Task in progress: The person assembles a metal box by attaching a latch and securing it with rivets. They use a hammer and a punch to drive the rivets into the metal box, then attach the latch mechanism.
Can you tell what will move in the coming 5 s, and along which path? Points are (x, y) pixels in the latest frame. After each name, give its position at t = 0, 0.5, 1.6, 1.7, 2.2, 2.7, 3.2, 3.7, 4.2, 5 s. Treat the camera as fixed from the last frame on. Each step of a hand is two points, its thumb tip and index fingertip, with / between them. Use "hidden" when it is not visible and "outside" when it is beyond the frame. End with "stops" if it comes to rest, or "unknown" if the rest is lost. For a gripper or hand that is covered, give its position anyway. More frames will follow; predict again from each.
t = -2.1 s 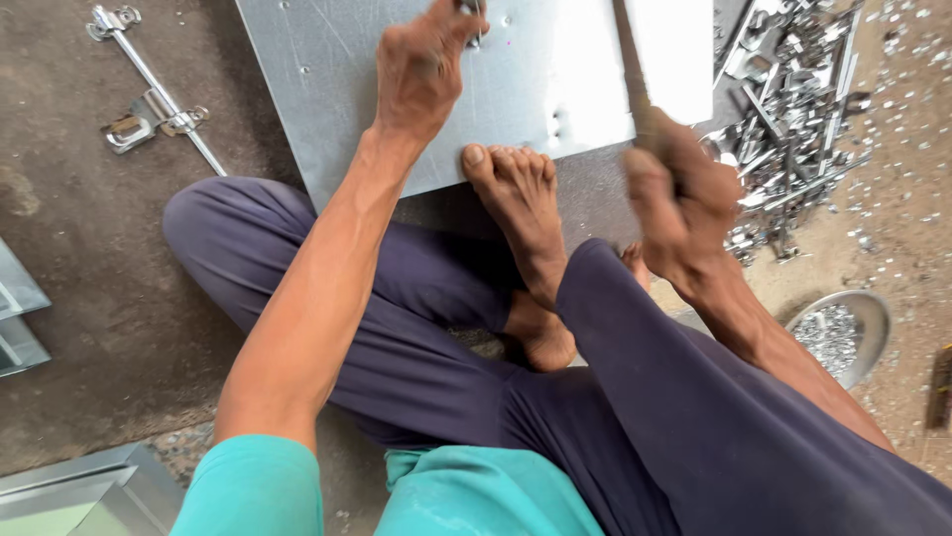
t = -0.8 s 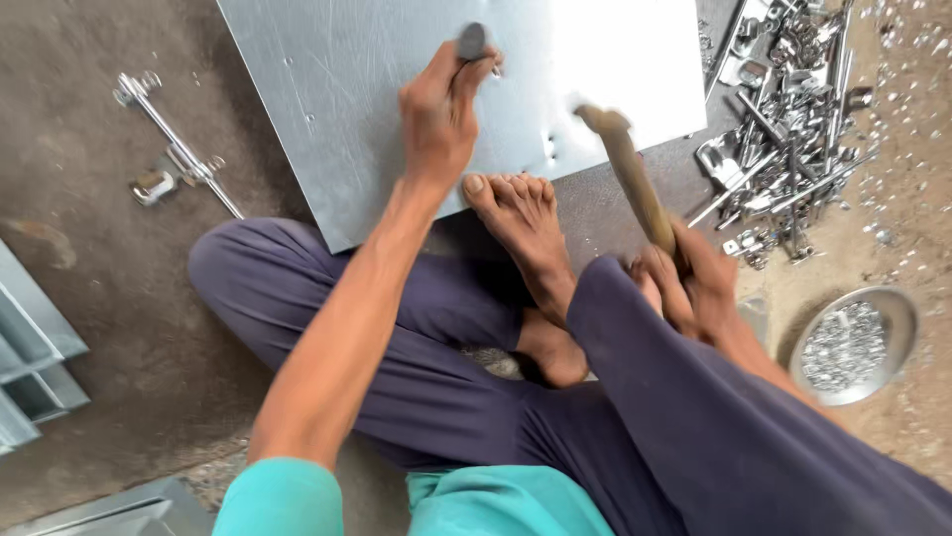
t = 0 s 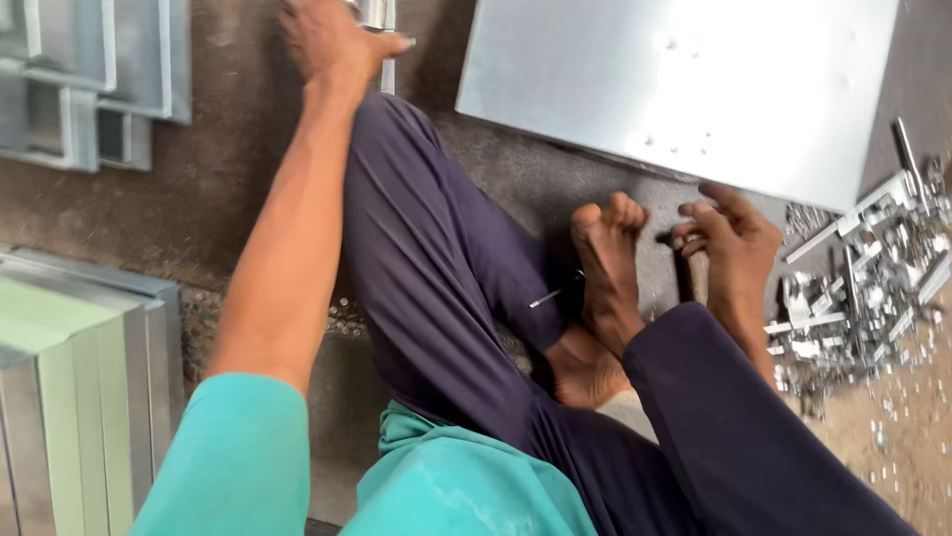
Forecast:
sliding latch bolt with hasp: (384, 22) (356, 42) (353, 21) (364, 21) (373, 22) (349, 6) (417, 33) stops
small steel latch bracket: hidden hidden hidden hidden hidden (296, 47) (371, 108) (676, 153) (761, 235) (750, 211)
left hand: (397, 42)/outside (351, 90)/(327, 50) (350, 25)/(324, 3) (347, 32)/(332, 8) (351, 35)/(336, 17) outside (359, 123)/(354, 111) (653, 173)/(660, 159) (745, 253)/(750, 233) (733, 239)/(731, 216)
right hand: (705, 219)/(699, 199) (786, 217)/(800, 217) outside outside outside outside (429, 63)/(431, 41) (836, 287)/(843, 284) (805, 260)/(809, 258) (740, 247)/(759, 236)

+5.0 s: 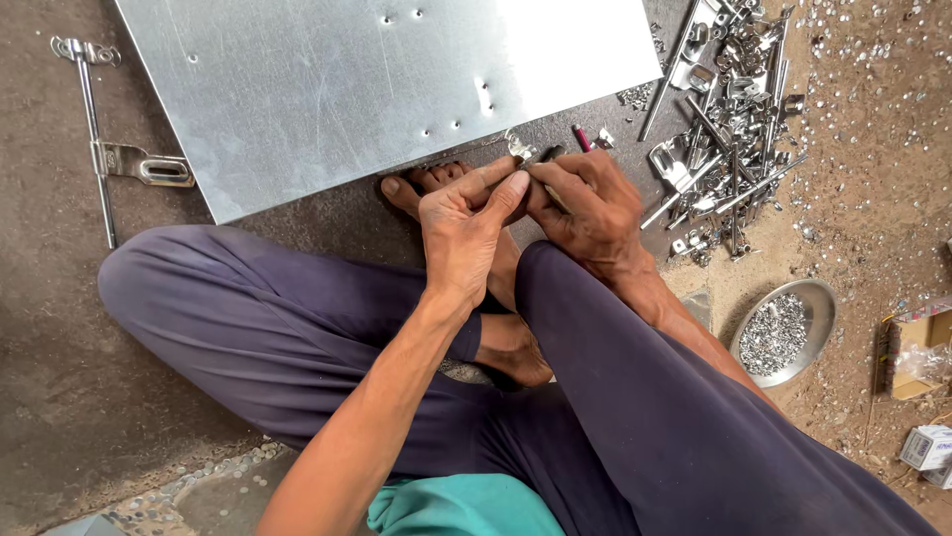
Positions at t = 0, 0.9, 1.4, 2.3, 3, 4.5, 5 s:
galvanized metal box panel: (387, 82) (387, 82) (387, 82) outside outside (362, 57) (360, 65)
small steel latch bracket: (519, 149) (458, 121) (454, 119) hidden hidden hidden hidden
left hand: (517, 184)/(512, 157) (439, 114)/(438, 106) (437, 121)/(431, 104) (567, 168)/(565, 131) (369, 131)/(398, 113) (417, 170)/(425, 170) (421, 166)/(429, 165)
right hand: (529, 188)/(535, 172) (477, 107)/(481, 95) (474, 110)/(470, 95) outside (500, 76)/(485, 76) (566, 106)/(561, 117) (559, 100)/(556, 118)

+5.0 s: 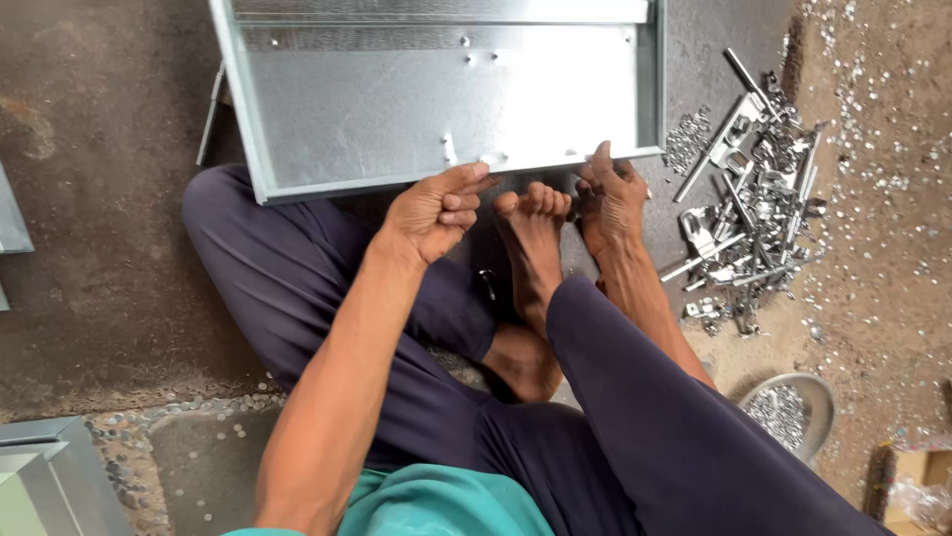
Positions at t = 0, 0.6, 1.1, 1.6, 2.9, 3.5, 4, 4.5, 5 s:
galvanized metal box panel: (446, 82) (452, 95) (449, 96) (467, 82) stops
small steel latch bracket: hidden (491, 180) (491, 175) (489, 182) (508, 213) (510, 219) (512, 222) (516, 217) (520, 211)
left hand: (475, 175)/(481, 178) (476, 167)/(475, 167) (483, 179)/(477, 167) (489, 196)/(480, 180) (490, 226)/(486, 210) (494, 216)/(494, 205) (495, 216)/(488, 210) (494, 214)/(491, 208) (489, 158)/(468, 110)
right hand: (602, 150)/(596, 166) (599, 150)/(595, 162) (606, 127)/(599, 140) (525, 198)/(534, 165) (527, 209)/(518, 199) (532, 221)/(525, 207) (532, 223)/(522, 212) (535, 222)/(525, 209) (545, 217)/(536, 199)

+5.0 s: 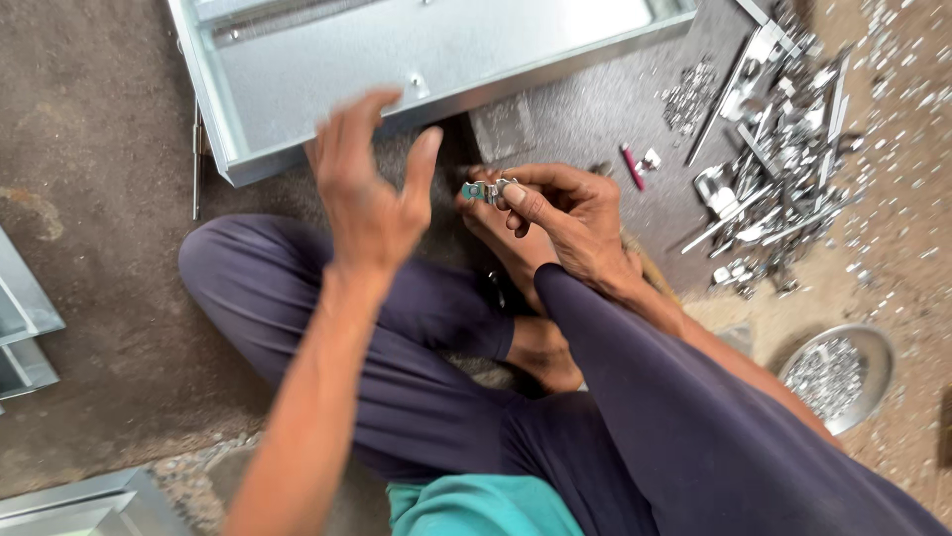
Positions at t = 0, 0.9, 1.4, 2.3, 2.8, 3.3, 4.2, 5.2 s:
galvanized metal box panel: (416, 63) hidden hidden outside (439, 80) (418, 59) (432, 88) (432, 127)
wooden-handled hammer: (637, 250) (637, 250) (637, 250) (637, 250) (637, 250) (637, 250) (637, 250) (629, 285)
small steel latch bracket: (488, 191) outside outside outside hidden hidden hidden hidden
right hand: (514, 192)/(504, 175) outside outside outside (579, 139)/(538, 153) (530, 109)/(523, 122) (544, 171)/(513, 191) (659, 334)/(663, 315)

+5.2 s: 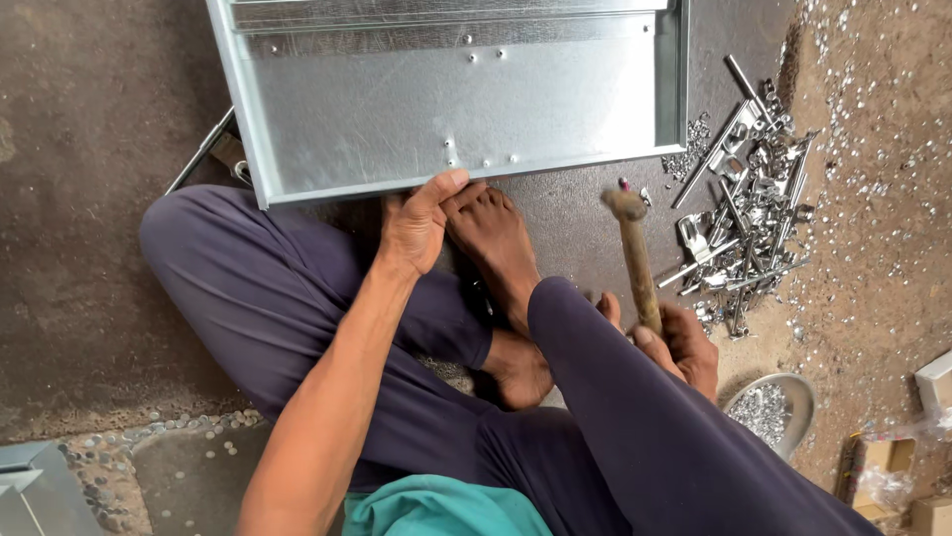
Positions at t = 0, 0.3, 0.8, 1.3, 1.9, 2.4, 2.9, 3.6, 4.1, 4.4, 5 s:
galvanized metal box panel: (454, 86) (457, 96) (458, 107) (469, 106) (462, 102) (462, 95) (482, 79) (508, 52) (521, 59) (525, 56) (528, 69)
wooden-handled hammer: (637, 265) (612, 212) (587, 203) (596, 195) (605, 195) (682, 177) (688, 79) (704, 70) (675, 162) (662, 191) (668, 217)
left hand: (455, 175)/(449, 161) (452, 176)/(449, 164) (452, 176)/(447, 160) (451, 175)/(445, 163) (446, 174)/(439, 157) (446, 170)/(437, 148) (468, 160)/(476, 163) (517, 142)/(497, 135) (490, 153)/(472, 136) (492, 154)/(477, 140) (488, 153)/(468, 133)
right hand: (640, 322)/(643, 306) (615, 278)/(603, 281) (601, 266)/(603, 284) (600, 255)/(604, 274) (461, 221)/(456, 194) (460, 218)/(452, 186) (602, 167)/(642, 161) (626, 144)/(646, 147) (620, 246)/(616, 250) (456, 224)/(450, 204) (454, 226)/(451, 207)

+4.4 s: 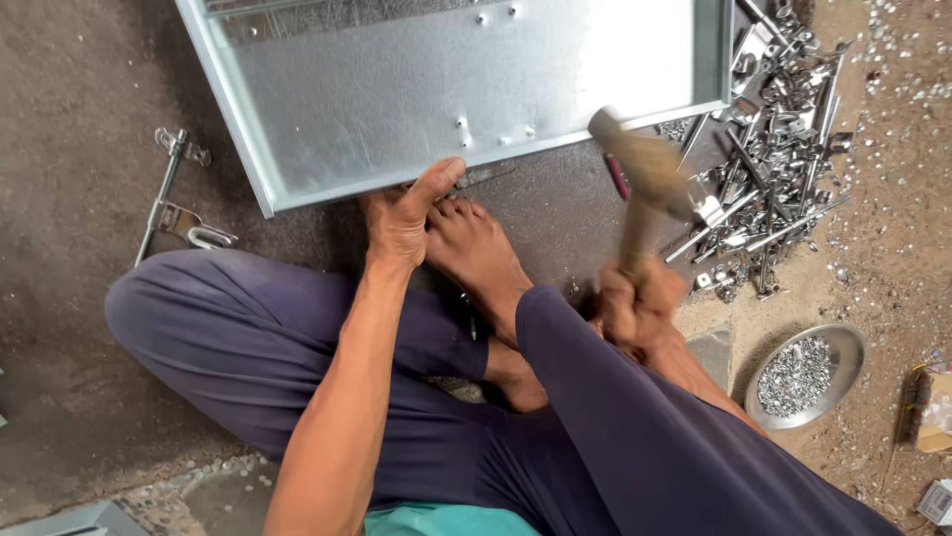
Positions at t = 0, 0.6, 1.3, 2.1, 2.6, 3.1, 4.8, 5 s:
galvanized metal box panel: (469, 77) (476, 88) (451, 90) (461, 80) (461, 80) (461, 80) hidden outside
wooden-handled hammer: (643, 216) (656, 236) (634, 276) (642, 289) stops
small steel latch bracket: (640, 176) (640, 176) (640, 176) (584, 200) (590, 181) (613, 176) outside outside
left hand: (454, 181)/(440, 163) (451, 178)/(429, 155) (504, 225)/(482, 195) (595, 214)/(588, 176) (601, 203)/(598, 194) (615, 200)/(616, 193) unknown
right hand: (432, 249)/(423, 230) (434, 248)/(428, 228) (645, 315)/(655, 303) (687, 160)/(691, 159) (675, 173)/(679, 171) (636, 198)/(634, 190) outside outside

